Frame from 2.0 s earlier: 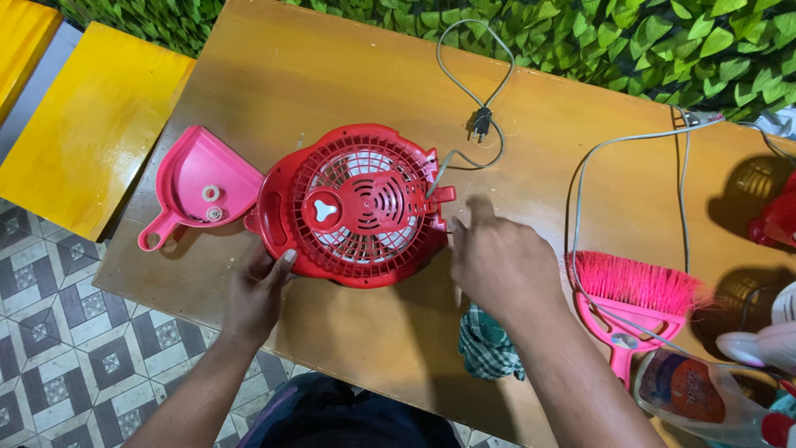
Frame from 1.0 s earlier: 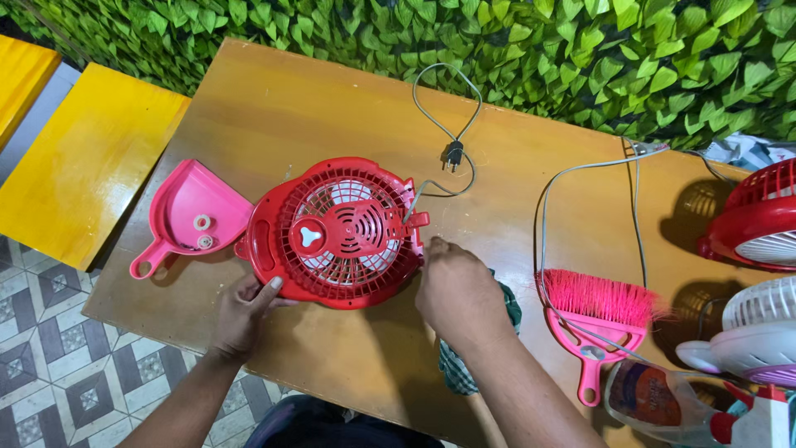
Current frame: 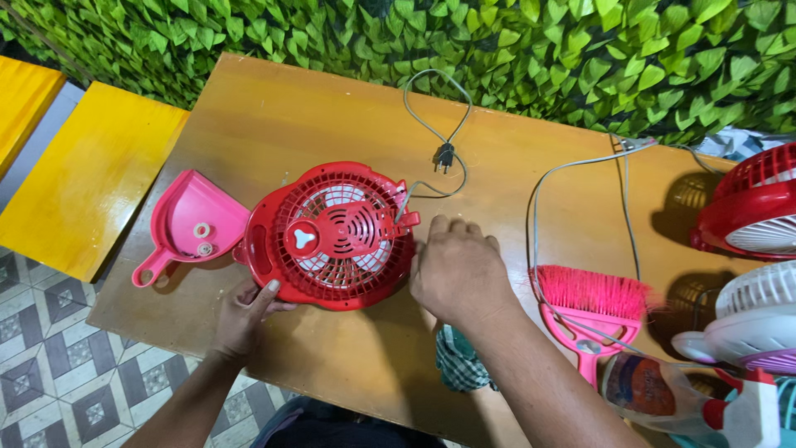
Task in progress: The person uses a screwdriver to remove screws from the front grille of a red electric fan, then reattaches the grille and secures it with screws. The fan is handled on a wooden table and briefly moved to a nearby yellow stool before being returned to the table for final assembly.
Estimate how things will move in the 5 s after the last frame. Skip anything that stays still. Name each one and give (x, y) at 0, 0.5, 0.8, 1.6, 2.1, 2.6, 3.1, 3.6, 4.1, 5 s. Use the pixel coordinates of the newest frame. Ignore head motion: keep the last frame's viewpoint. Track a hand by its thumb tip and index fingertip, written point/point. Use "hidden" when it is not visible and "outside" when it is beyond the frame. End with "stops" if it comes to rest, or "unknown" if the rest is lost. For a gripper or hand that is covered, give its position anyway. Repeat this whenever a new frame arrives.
yellow and black screwdriver: hidden hidden hidden hidden hidden (419, 251) (436, 282) (451, 310) (466, 336) (454, 324)
left hand: (274, 284)/(283, 278) (275, 285)/(286, 277) (275, 285)/(286, 278) (274, 284)/(284, 281) (277, 285)/(286, 276) (273, 286)/(283, 279) (273, 286)/(283, 276) (273, 284)/(283, 278) (266, 283)/(276, 279) (192, 255)/(175, 257)
right hand: (427, 252)/(446, 241) (439, 263)/(439, 238) (425, 260)/(443, 260) (431, 289)/(428, 249) (422, 273)/(421, 251) (421, 264)/(428, 240) (418, 271)/(424, 256) (419, 255)/(436, 269) (460, 341)/(466, 314) (454, 349)/(458, 318)

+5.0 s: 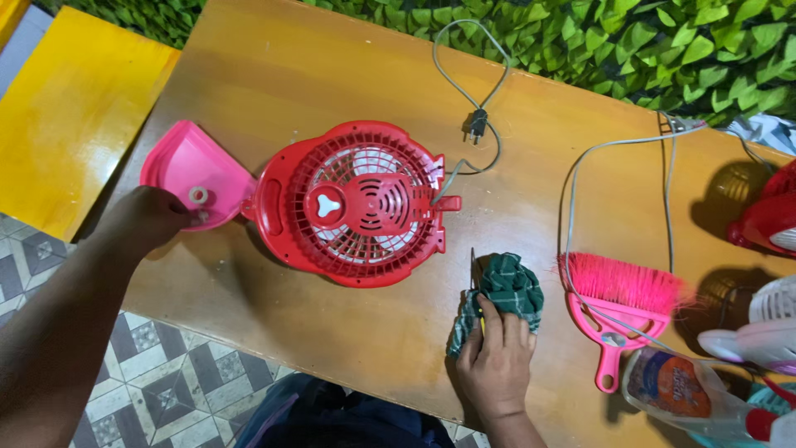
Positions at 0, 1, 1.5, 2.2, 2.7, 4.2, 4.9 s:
yellow and black screwdriver: (480, 306) (485, 310) (483, 329) (382, 327) (387, 294) (394, 285) (418, 276)
left hand: (203, 220)/(185, 221) (167, 227)/(155, 226) (278, 330)/(283, 329) (344, 328)/(354, 328) (290, 240)/(287, 261) (297, 268)/(291, 289) (300, 268)/(293, 287)
right hand: (478, 331)/(484, 301) (482, 328)/(488, 302) (467, 327)/(476, 317) (383, 333)/(390, 323) (380, 291)/(382, 282) (384, 281)/(390, 280) (388, 276)/(402, 285)

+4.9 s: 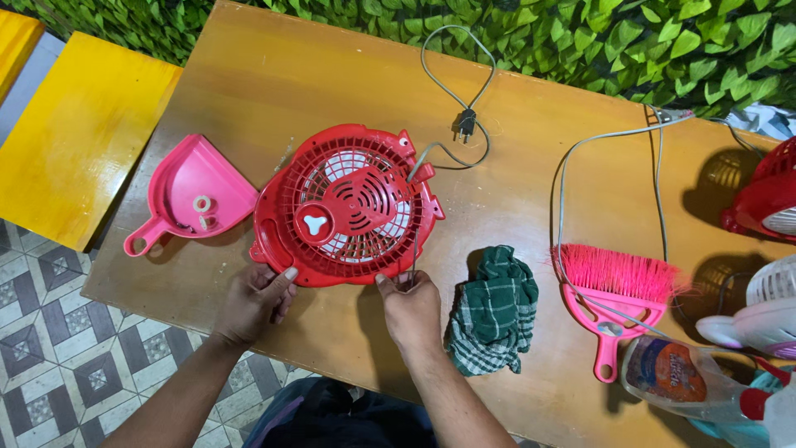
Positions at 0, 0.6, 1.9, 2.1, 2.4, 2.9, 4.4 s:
yellow and black screwdriver: (412, 276) (434, 299) (419, 297) (407, 282) hidden hidden hidden
right hand: (381, 277)/(396, 286) (438, 336)/(442, 294) (414, 299)/(421, 291) (403, 290)/(420, 289) (403, 273)/(400, 248) (397, 273)/(404, 267) (390, 291)/(396, 268)

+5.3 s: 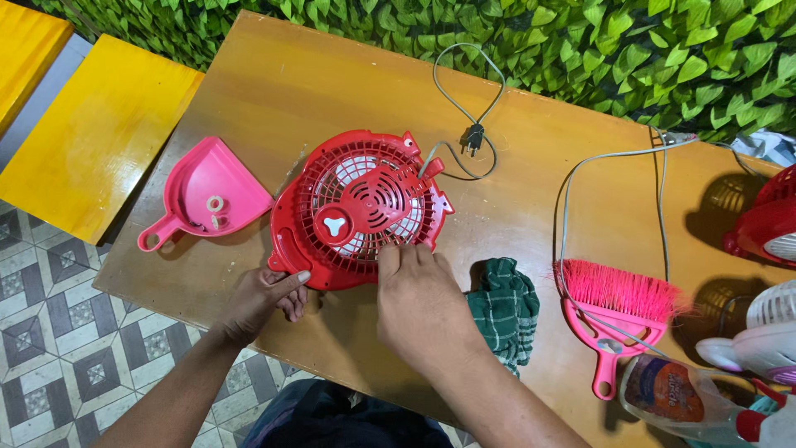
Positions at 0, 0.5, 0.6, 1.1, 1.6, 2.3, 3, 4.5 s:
left hand: (307, 275)/(301, 296) (306, 277)/(302, 295) (302, 276)/(303, 290) (296, 273)/(304, 271) (298, 278)/(307, 278) stops
right hand: (399, 302)/(397, 271) (390, 274)/(416, 275) (403, 275)/(425, 277) (409, 293)/(419, 287) (408, 295)/(419, 290) (397, 297)/(409, 297) (389, 295)/(405, 280) (392, 312)/(397, 276)

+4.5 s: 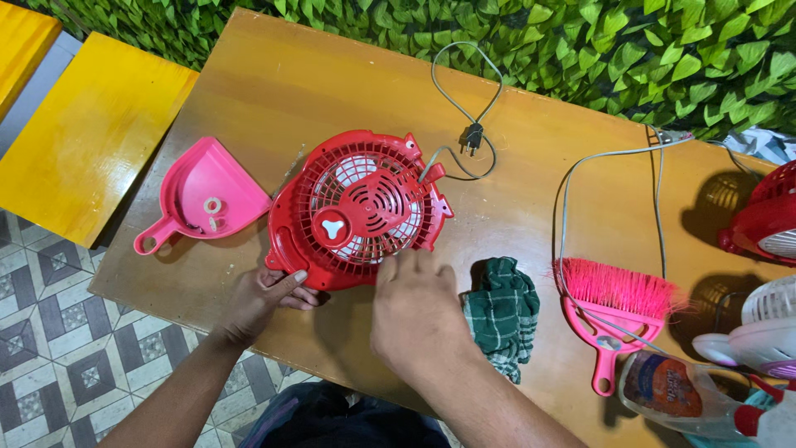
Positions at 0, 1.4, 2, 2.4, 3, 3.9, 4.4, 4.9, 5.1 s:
red electric fan: (356, 210) (352, 211) (373, 197) stops
yellow and black screwdriver: hidden hidden (471, 318) (466, 316) (466, 314) (466, 314) (467, 313) (490, 325) (420, 322)
left hand: (301, 274)/(309, 279) (302, 272)/(312, 275) (286, 284)/(295, 292) (176, 233)/(172, 227) (190, 222)/(182, 229) (166, 229)/(162, 239) (172, 235)/(164, 234) (265, 310)/(272, 303) (364, 331)/(366, 333)
right hand: (393, 310)/(398, 274) (396, 289)/(407, 274) (468, 328)/(479, 316) (463, 328)/(474, 315) (464, 327)/(474, 313) (463, 324)/(473, 312) (465, 328)/(475, 313) (479, 333)/(489, 313) (410, 339)/(418, 322)

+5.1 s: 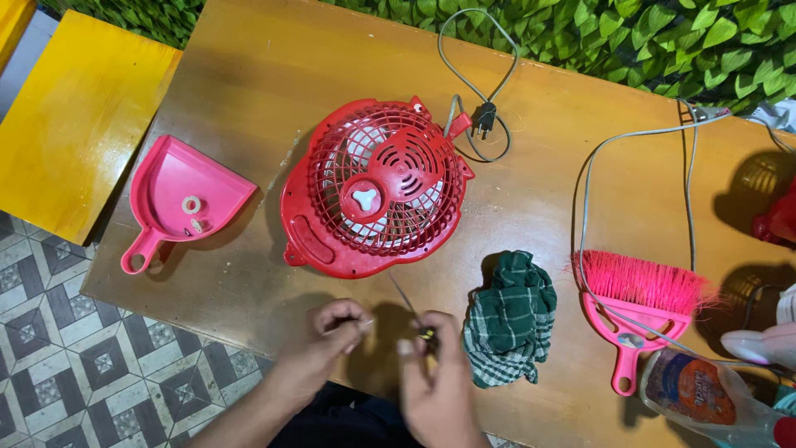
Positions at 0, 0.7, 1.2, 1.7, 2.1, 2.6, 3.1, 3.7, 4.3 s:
yellow and black screwdriver: (419, 321) (371, 328) (448, 323) (447, 311) (422, 308) (410, 298) (418, 308) (430, 359) (401, 326)
left hand: (361, 328)/(364, 331) (357, 332)/(366, 334) (305, 249)/(311, 255) (316, 276)/(311, 248) (316, 275)/(310, 241) (316, 275)/(307, 239) (315, 278)/(308, 244) (312, 273)/(314, 259) (311, 274)/(316, 256)
right hand: (408, 340)/(417, 322) (377, 338)/(384, 327) (436, 332)/(433, 334) (430, 320)/(426, 318) (394, 312)/(391, 304) (376, 294)/(376, 292) (399, 307)/(394, 307) (427, 362)/(439, 343) (396, 334)/(405, 317)

